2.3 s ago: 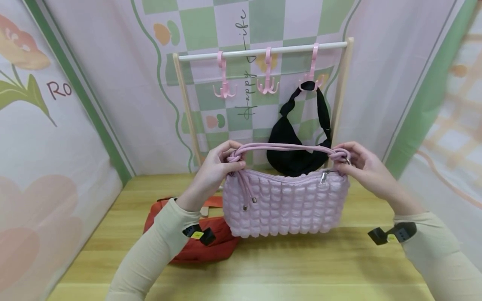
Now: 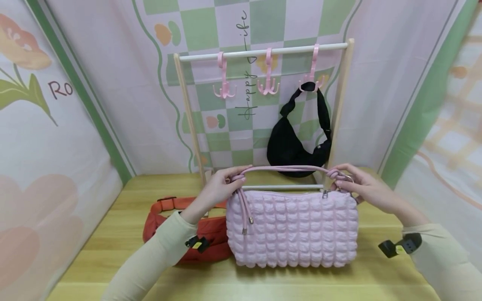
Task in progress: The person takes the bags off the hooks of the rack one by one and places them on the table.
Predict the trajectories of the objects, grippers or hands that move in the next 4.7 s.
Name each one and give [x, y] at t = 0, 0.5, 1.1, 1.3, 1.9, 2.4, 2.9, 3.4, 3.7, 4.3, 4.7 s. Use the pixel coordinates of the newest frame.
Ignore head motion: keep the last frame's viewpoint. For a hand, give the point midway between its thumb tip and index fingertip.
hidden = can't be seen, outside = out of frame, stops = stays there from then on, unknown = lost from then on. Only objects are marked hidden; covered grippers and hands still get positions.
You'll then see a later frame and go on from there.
pink quilted handbag: [292, 227] [291, 231] [289, 231] [288, 231] [287, 233] [287, 234] [286, 236] stops
left hand: [259, 172] [257, 177] [257, 178] [256, 178] [257, 181] [256, 183] [256, 187] [256, 188] [256, 189] [257, 192] [257, 193]
right hand: [344, 178] [341, 182] [336, 183] [334, 183] [330, 185] [328, 188] [326, 191] [325, 194] [324, 196] [324, 199] [323, 201]

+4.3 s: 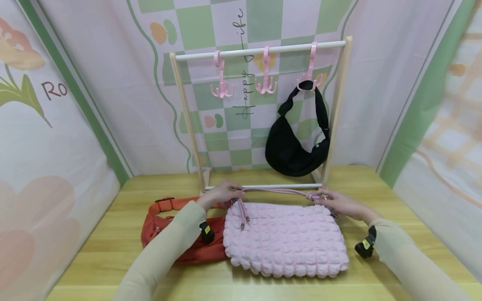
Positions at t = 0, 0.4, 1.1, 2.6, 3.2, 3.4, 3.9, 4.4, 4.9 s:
right hand: [323, 199] [322, 200] [324, 200] [325, 206] [326, 207] [327, 206] [330, 206] [332, 204] [334, 203]

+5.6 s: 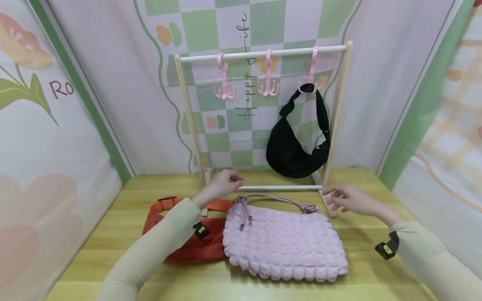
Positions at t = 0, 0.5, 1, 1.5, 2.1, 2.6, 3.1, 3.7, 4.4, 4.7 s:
left hand: [254, 182] [258, 165] [259, 154] [262, 145] [267, 134] [271, 124] [269, 116] [273, 110] [280, 108] [282, 108]
right hand: [335, 197] [334, 188] [334, 177] [331, 164] [332, 146] [338, 131] [343, 114] [344, 94] [341, 77] [338, 70]

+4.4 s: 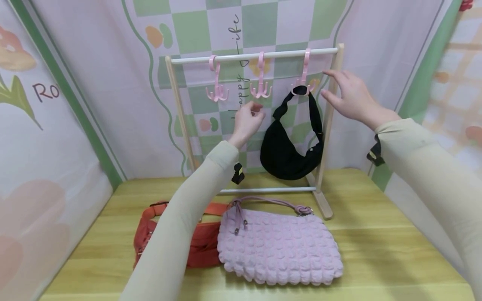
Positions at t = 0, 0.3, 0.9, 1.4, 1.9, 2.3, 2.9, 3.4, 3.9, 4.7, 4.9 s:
left hand: [273, 110] [275, 111] [280, 111] [285, 112] [288, 113] [288, 113] [286, 117] [288, 116] stops
right hand: [333, 79] [330, 72] [329, 61] [329, 55] [325, 52] [322, 54] stops

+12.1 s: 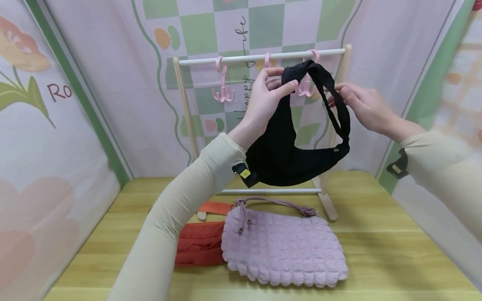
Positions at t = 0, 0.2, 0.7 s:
left hand: [301, 76] [300, 78] [295, 85]
right hand: [344, 91] [341, 96] [331, 117]

